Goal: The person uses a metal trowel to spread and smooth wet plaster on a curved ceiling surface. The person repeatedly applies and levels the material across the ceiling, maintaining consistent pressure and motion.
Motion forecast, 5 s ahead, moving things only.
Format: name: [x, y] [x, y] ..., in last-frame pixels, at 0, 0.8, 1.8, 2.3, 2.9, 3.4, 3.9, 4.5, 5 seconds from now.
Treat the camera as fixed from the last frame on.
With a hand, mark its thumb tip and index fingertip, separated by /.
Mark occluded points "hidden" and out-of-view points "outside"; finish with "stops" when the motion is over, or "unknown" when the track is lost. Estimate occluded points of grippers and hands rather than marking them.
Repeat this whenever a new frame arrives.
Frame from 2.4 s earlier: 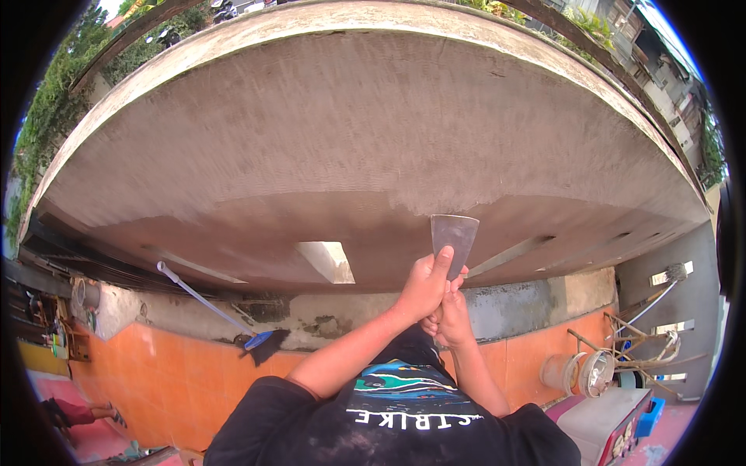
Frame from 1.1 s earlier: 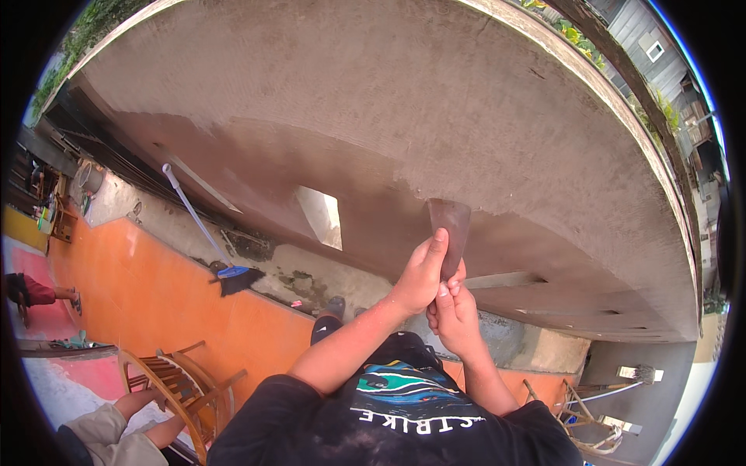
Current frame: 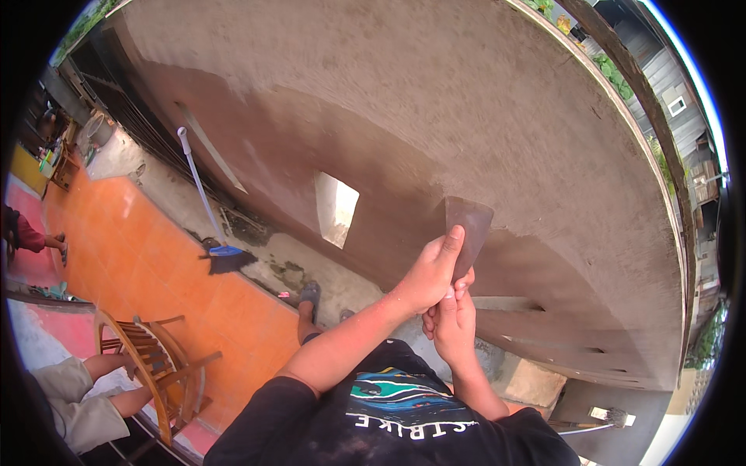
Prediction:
metal putty knife: [465, 230] [449, 233] [428, 277] [440, 258] [426, 237] [446, 234] [482, 198] [434, 236] [448, 238]
left hand: [456, 217]/[464, 260] [446, 223]/[447, 261] [427, 278]/[430, 284] [433, 258]/[431, 273] [420, 241]/[415, 258] [444, 238]/[438, 255] [469, 202]/[464, 224] [430, 238]/[424, 258] [447, 238]/[439, 259]
right hand: [447, 283]/[435, 292] [425, 285]/[408, 292] [388, 310]/[371, 306] [401, 288]/[382, 282] [390, 278]/[370, 272] [411, 274]/[391, 276] [433, 247]/[414, 255] [399, 273]/[378, 276] [414, 277]/[387, 277]

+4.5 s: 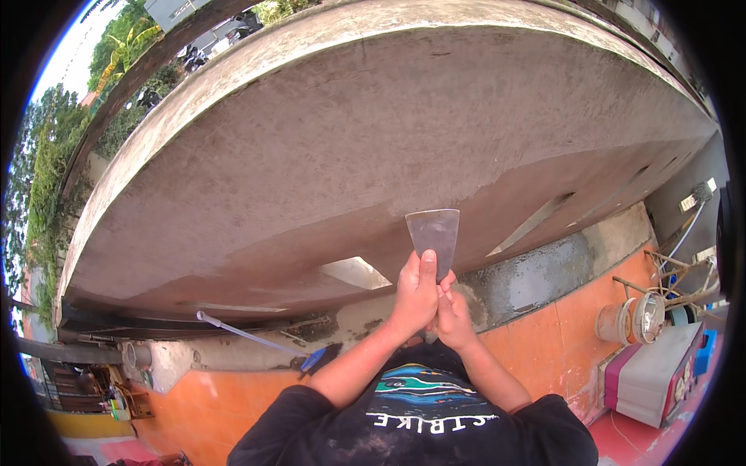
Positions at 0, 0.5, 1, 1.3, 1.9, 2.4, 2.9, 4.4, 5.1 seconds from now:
metal putty knife: [435, 239] [444, 235] [451, 180] [438, 243] [445, 215] [450, 201] [453, 208] [435, 228] [437, 225]
left hand: [431, 249]/[442, 262] [440, 243]/[452, 257] [439, 207]/[452, 224] [434, 247]/[446, 262] [436, 228]/[451, 236] [437, 225]/[450, 241] [439, 232]/[456, 239] [430, 232]/[448, 248] [430, 230]/[444, 244]
right hand: [437, 286]/[424, 301] [447, 284]/[429, 300] [455, 252]/[438, 270] [442, 287]/[426, 301] [448, 268]/[430, 283] [452, 266]/[432, 281] [454, 271]/[436, 287] [438, 275]/[422, 292] [440, 268]/[427, 287]

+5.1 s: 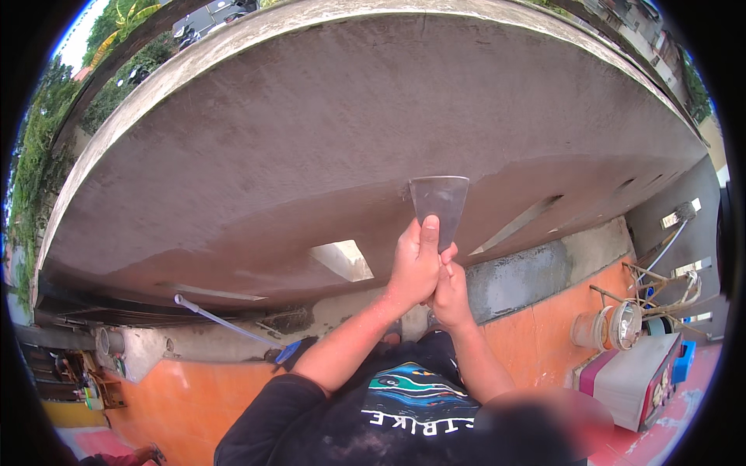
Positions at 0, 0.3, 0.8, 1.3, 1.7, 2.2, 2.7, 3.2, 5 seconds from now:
metal putty knife: [438, 210] [442, 194] [432, 227] [440, 199] [433, 221] [439, 195] [434, 223] [435, 215] [437, 206]
left hand: [435, 212]/[444, 228] [436, 198]/[448, 219] [426, 233]/[436, 251] [434, 206]/[444, 228] [427, 219]/[440, 233] [424, 213]/[441, 222] [428, 222]/[441, 244] [427, 220]/[442, 237] [424, 222]/[438, 237]
right hand: [438, 254]/[422, 272] [441, 247]/[426, 269] [436, 272]/[417, 284] [440, 249]/[417, 264] [433, 260]/[413, 279] [441, 254]/[421, 275] [432, 267]/[414, 283] stops

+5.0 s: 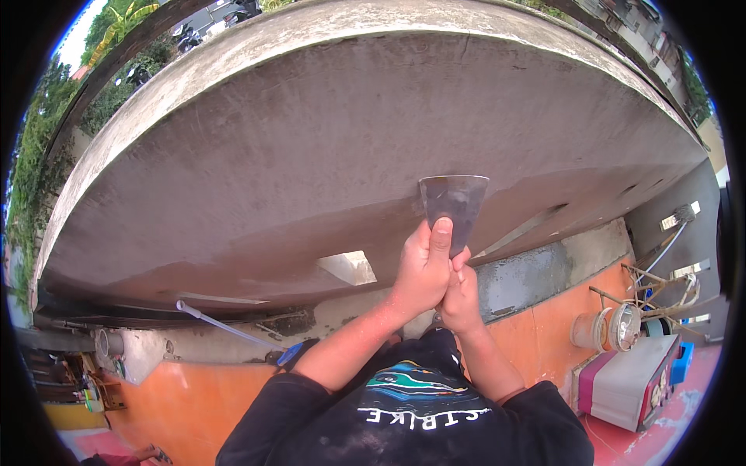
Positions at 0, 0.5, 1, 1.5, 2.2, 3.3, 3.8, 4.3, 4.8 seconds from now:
metal putty knife: [452, 212] [450, 234] [446, 240] [460, 200] [451, 220] [451, 221] [445, 237] [452, 210] [446, 232]
left hand: [441, 230]/[454, 243] [444, 231]/[454, 247] [440, 242]/[451, 256] [450, 216]/[460, 229] [444, 226]/[452, 246] [442, 224]/[454, 238] [442, 228]/[452, 249] stops
right hand: [446, 269]/[429, 291] [445, 270]/[430, 289] [445, 277]/[429, 295] [453, 253]/[435, 272] [448, 258]/[430, 279] [449, 259]/[432, 282] [449, 266]/[430, 284] stops

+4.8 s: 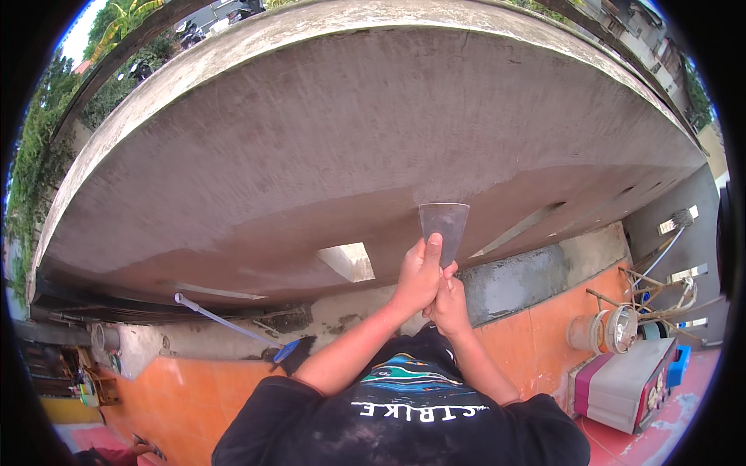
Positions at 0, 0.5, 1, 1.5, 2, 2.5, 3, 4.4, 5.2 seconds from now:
metal putty knife: [443, 232] [444, 236] [447, 222] [453, 202] [444, 221] [450, 214] [443, 237] [446, 227] [439, 237]
right hand: [442, 264]/[426, 284] [444, 269]/[428, 290] [450, 251]/[430, 273] [450, 254]/[429, 273] [444, 252]/[425, 273] [446, 261]/[423, 272] [439, 270]/[423, 290] [446, 258]/[422, 272] [433, 265]/[417, 285]

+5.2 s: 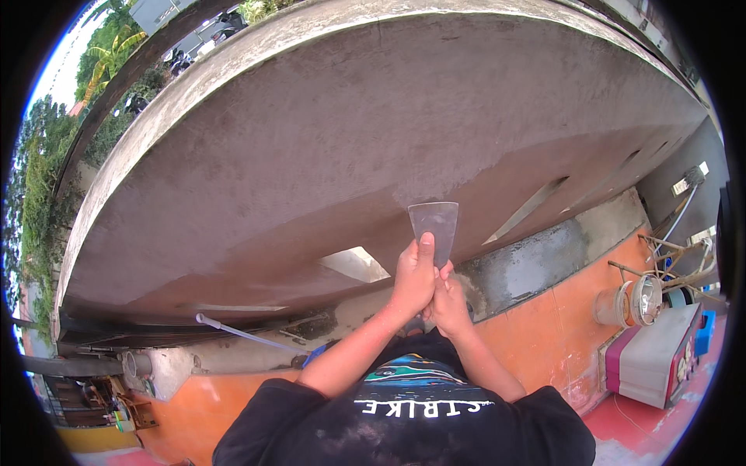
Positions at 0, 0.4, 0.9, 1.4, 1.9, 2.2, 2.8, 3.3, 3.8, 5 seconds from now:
metal putty knife: [435, 232] [435, 229] [427, 234] [426, 232] [425, 223] [426, 222] [432, 221] [437, 208] [435, 218] [431, 236]
left hand: [430, 223]/[440, 244] [431, 230]/[439, 250] [424, 230]/[434, 251] [423, 228]/[434, 249] [421, 222]/[432, 243] [418, 216]/[436, 239] [420, 216]/[441, 237] [419, 211]/[445, 231] [420, 221]/[445, 235] [432, 265]/[447, 270]
right hand: [433, 261]/[420, 282] [429, 268]/[418, 289] [424, 268]/[415, 292] [423, 268]/[416, 294] [422, 265]/[417, 290] [423, 264]/[421, 290] [435, 257]/[429, 284] [439, 257]/[424, 280] [441, 263]/[427, 288] [435, 250]/[417, 262]

